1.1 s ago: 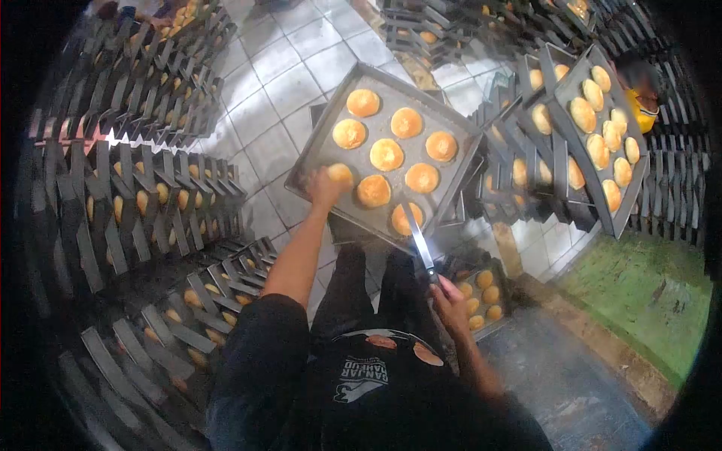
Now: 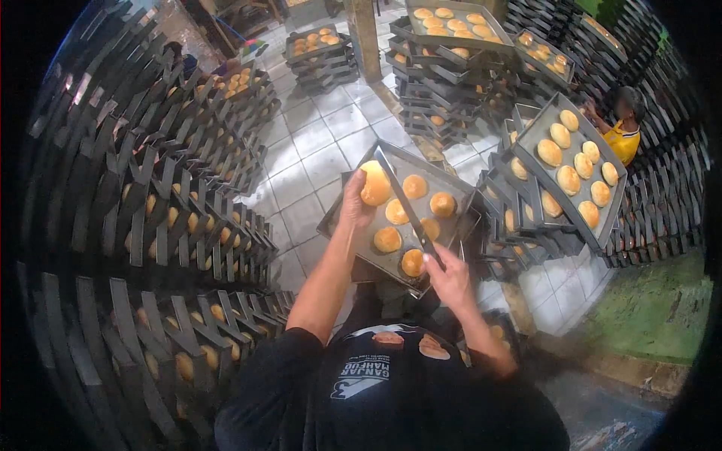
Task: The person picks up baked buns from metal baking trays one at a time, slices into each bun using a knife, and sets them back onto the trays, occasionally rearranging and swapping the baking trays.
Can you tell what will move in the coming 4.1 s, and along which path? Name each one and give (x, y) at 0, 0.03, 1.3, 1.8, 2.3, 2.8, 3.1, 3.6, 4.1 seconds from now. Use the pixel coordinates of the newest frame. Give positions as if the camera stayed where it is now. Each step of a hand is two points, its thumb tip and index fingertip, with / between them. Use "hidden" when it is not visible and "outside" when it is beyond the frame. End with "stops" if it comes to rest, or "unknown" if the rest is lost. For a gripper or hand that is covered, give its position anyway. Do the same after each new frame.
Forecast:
long knife with black handle: (406, 205) (407, 208) (394, 198) (384, 217) (380, 257) (410, 262) (415, 205) (410, 190) (420, 191)
round golden bun: (375, 183) (374, 182) (394, 208) (372, 205) (357, 220) (352, 222) hidden hidden hidden
round golden bun: (370, 193) (370, 193) (370, 193) (370, 193) (370, 193) (377, 194) (379, 184) (375, 163) (385, 168)
left hand: (360, 171)/(374, 167) (363, 172)/(377, 167) (392, 196)/(395, 190) (371, 193)/(376, 191) (350, 205)/(354, 208) (384, 197)/(367, 189) (381, 178)/(379, 176) (359, 151)/(373, 149) (376, 155)/(384, 154)
right hand: (429, 257)/(428, 245) (429, 257)/(429, 245) (416, 243)/(417, 232) (403, 254)/(404, 245) (397, 284)/(397, 281) (416, 294)/(415, 295) (421, 243)/(422, 237) (429, 236)/(432, 221) (441, 236)/(442, 221)

